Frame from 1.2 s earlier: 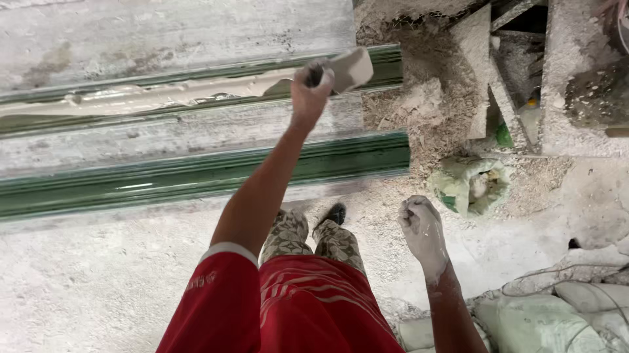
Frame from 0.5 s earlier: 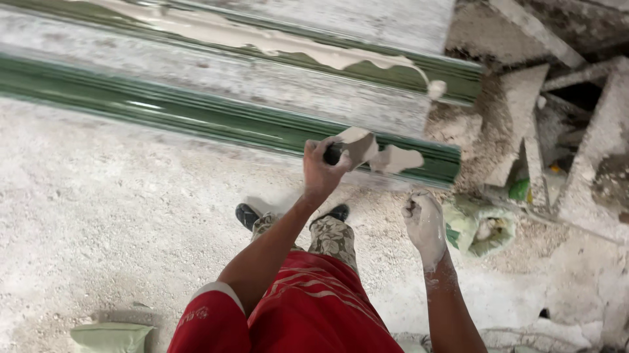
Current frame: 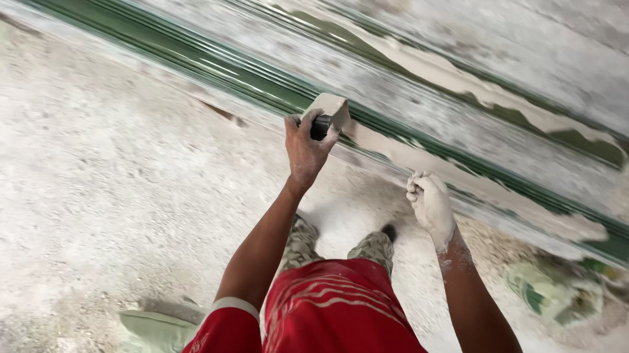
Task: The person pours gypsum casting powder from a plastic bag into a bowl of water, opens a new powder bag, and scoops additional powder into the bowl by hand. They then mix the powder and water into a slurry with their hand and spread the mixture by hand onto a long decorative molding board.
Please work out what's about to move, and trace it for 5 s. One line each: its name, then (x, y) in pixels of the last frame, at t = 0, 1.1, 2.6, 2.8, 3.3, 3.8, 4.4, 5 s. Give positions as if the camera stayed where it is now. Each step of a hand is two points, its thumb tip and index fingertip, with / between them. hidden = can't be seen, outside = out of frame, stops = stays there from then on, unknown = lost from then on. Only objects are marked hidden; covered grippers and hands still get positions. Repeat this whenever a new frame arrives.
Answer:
plaster-coated scoop with dark handle: (327, 114) outside outside outside outside stops
left hand: (334, 130)/(319, 112) outside outside outside outside outside outside (441, 53)/(393, 52)
right hand: (416, 181)/(421, 179) outside outside outside outside outside outside (417, 66)/(400, 51)

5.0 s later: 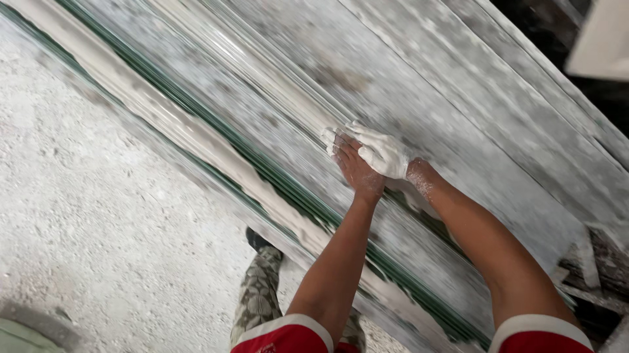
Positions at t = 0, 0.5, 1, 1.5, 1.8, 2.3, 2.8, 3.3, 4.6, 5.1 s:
left hand: (390, 145)/(345, 128) (489, 249)/(454, 228) (573, 347)/(541, 307) (489, 334)/(479, 291) (342, 312)/(353, 268) (101, 177)/(144, 154) outside outside outside (220, 112)/(163, 79)
right hand: (362, 151)/(352, 130) (516, 277)/(507, 261) (544, 330)/(532, 315) (513, 284)/(492, 266) (434, 227)/(434, 202) (263, 72)/(263, 38) outside outside outside (176, 89)/(175, 86)

